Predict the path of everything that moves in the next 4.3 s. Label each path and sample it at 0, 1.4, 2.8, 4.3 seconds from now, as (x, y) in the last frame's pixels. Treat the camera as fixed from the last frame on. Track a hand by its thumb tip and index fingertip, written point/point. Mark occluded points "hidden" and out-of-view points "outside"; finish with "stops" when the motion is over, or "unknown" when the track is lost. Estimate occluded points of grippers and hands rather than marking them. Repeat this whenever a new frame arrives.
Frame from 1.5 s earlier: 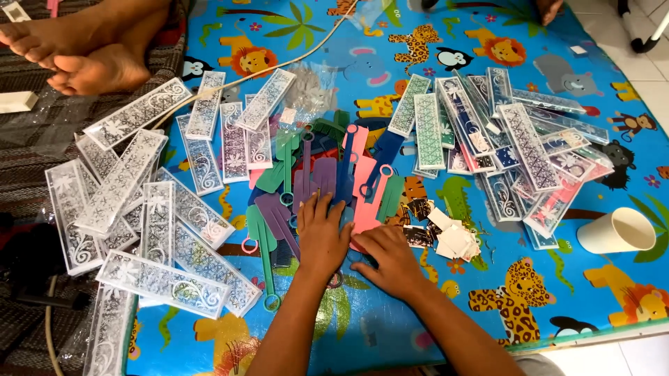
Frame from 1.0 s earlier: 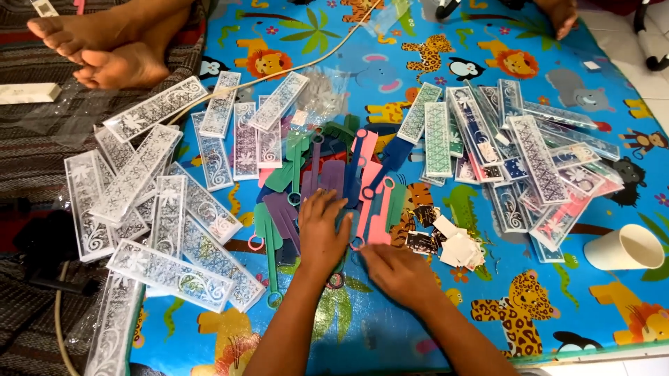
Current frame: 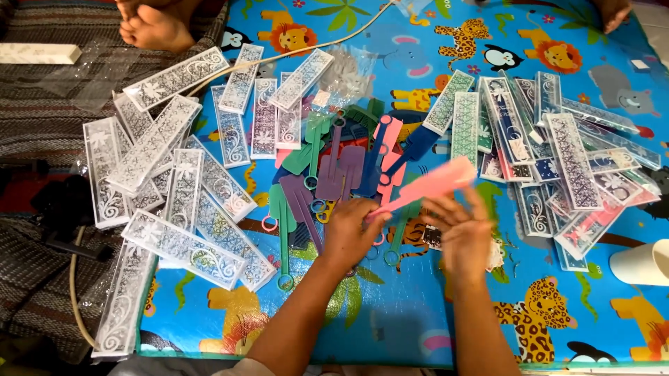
pink plastic comb with ring handle: (426, 187) (408, 191) (471, 195) (540, 209)
clear box with white floral pattern: (230, 125) (218, 84) (382, 198) (418, 210)
left hand: (391, 217)/(382, 214) (239, 125)/(205, 94) (350, 184)/(318, 168) (358, 189)/(347, 192)
right hand: (491, 221)/(463, 184) (413, 218)/(406, 205) (440, 217)/(444, 207) (495, 220)/(481, 207)

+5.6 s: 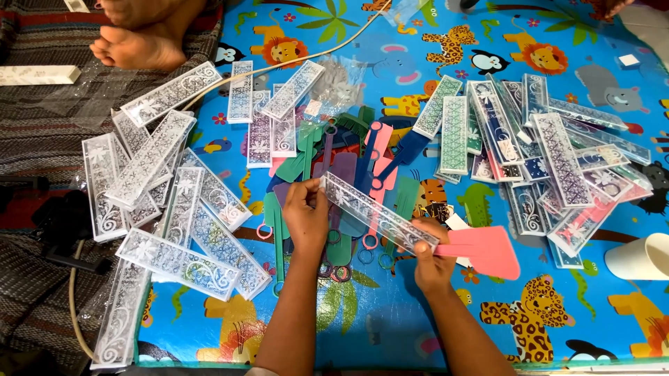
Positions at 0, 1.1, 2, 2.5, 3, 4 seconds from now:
pink plastic comb with ring handle: (476, 251) (533, 255) (448, 226) (438, 201) (434, 207) (434, 197)
clear box with white floral pattern: (378, 214) (404, 225) (430, 196) (438, 153) (451, 169) (425, 152)
left hand: (318, 190)/(318, 182) (343, 209)/(338, 199) (395, 224)/(394, 227) (389, 218)/(389, 221) (379, 210)/(385, 214) (384, 219)/(382, 209)
right hand: (421, 243)/(416, 226) (464, 243)/(451, 227) (400, 234)/(400, 230) (393, 223)/(397, 213) (393, 223)/(395, 218) (409, 218)/(403, 226)

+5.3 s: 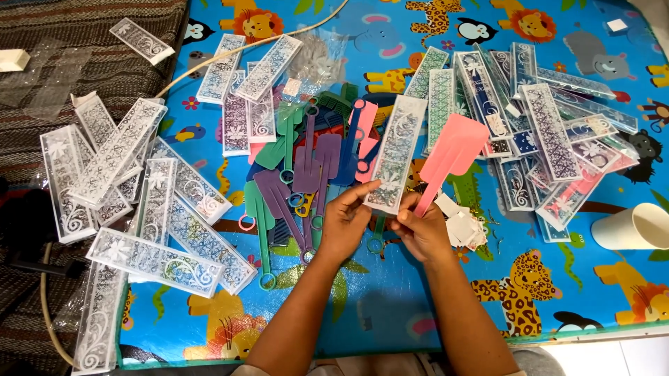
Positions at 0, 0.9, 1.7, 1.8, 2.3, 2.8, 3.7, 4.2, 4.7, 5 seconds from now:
pink plastic comb with ring handle: (446, 162) (347, 198) (323, 171) (331, 173) (317, 197) (293, 188) (311, 176) (326, 178) (324, 180) (332, 183)
clear box with white floral pattern: (396, 154) (268, 106) (276, 166) (285, 168) (321, 196) (293, 187) (311, 176) (328, 178) (327, 180) (334, 183)
small black printed card: hidden hidden hidden hidden hidden hidden hidden (410, 208) (395, 199) (392, 200)
left hand: (367, 207)/(379, 178) (321, 181)/(309, 157) (331, 178)/(320, 172) (341, 181)/(329, 174) (380, 200)/(369, 193) (349, 183)/(342, 176) (364, 188)/(355, 173) (383, 203)/(374, 185) (386, 201)/(378, 186) (392, 214)/(386, 191)
right hand: (396, 210)/(402, 210) (361, 222)/(350, 232) (392, 203)/(392, 188) (394, 200)/(395, 186) (411, 198)/(391, 183) (457, 195)/(465, 193) (452, 186)/(452, 181) (404, 202)/(405, 195) (405, 203)/(408, 190) (407, 199)/(411, 190)

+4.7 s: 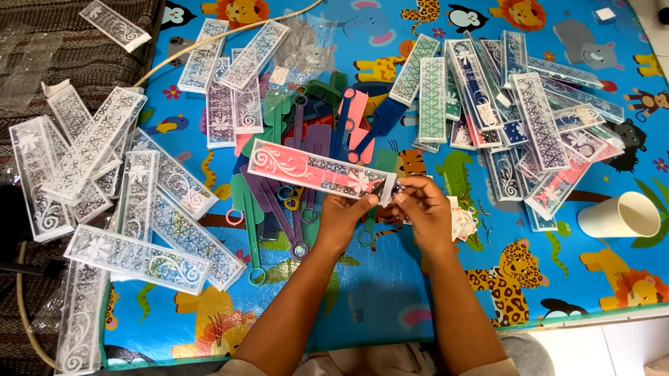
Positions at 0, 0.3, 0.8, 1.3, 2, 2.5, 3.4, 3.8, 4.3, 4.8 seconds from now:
pink plastic comb with ring handle: (317, 172) (324, 175) (324, 177) (359, 180) (408, 247) (358, 182) (292, 156) (313, 165) (321, 170) (337, 167)
clear box with white floral pattern: (320, 172) (327, 175) (327, 177) (364, 180) (412, 241) (359, 180) (291, 154) (312, 164) (320, 169) (336, 167)
small black printed card: (389, 191) (386, 192) (382, 189) (419, 182) (440, 196) (353, 181) (332, 204) (332, 212) (333, 213) (349, 223)
left hand: (381, 193)/(372, 178) (386, 206)/(380, 183) (386, 208)/(379, 184) (284, 189)/(322, 143) (398, 250)/(424, 226) (325, 196)/(374, 210) (274, 181)/(330, 157) (305, 198)/(344, 179) (308, 196)/(349, 179) (316, 180)/(357, 172)
right hand: (399, 195)/(402, 182) (401, 191)/(405, 182) (400, 191)/(405, 174) (439, 183)/(440, 168) (472, 175)/(468, 166) (456, 182)/(431, 172) (391, 200)/(385, 192) (345, 246)/(344, 198) (344, 245)/(343, 197) (356, 221)/(354, 221)

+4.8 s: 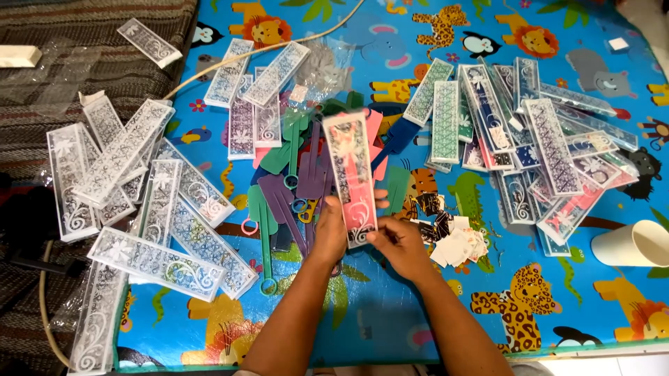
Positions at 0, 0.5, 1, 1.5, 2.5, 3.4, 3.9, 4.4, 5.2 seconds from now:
pink plastic comb with ring handle: (352, 180) (356, 232) (376, 263) (385, 271) (387, 275) (383, 274) (380, 280) stops
clear box with white floral pattern: (351, 180) (356, 231) (376, 261) (385, 270) (387, 274) (383, 275) (380, 281) stops
small black printed card: (362, 235) (355, 283) (362, 311) (383, 324) (384, 327) (380, 328) (372, 332) stops
left hand: (332, 191)/(372, 185) (344, 196)/(328, 168) (378, 216)/(381, 192) (379, 202)/(379, 207) (380, 203)/(379, 212) (380, 202)/(381, 207) (385, 209)/(384, 213) (387, 208)/(387, 216) (385, 205)/(386, 210)
right hand: (368, 234)/(366, 234) (378, 247)/(377, 223) (406, 210)/(408, 199) (401, 208)/(394, 204) (401, 207)/(398, 205) (393, 213)/(390, 202) (386, 216)/(386, 207) (382, 219)/(388, 216) (385, 217)/(387, 207)

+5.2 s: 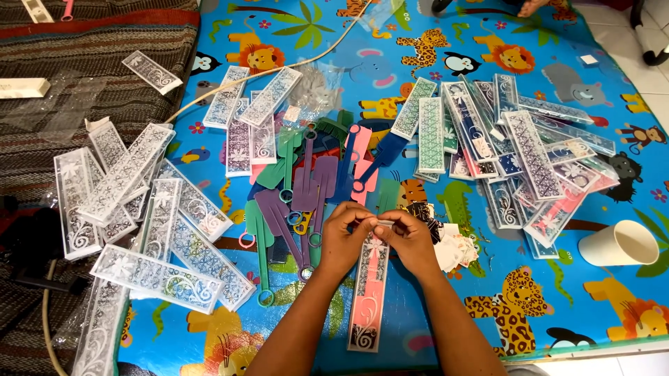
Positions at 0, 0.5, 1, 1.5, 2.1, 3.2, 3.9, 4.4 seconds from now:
small black printed card: (364, 338) (349, 339) (351, 335) stops
right hand: (374, 226)/(376, 217) (376, 232)/(379, 226) (376, 229)/(376, 230) (377, 228)/(375, 224) (377, 227)/(375, 223) (375, 228)/(373, 227) (373, 229)/(371, 227) (387, 217)/(382, 209)

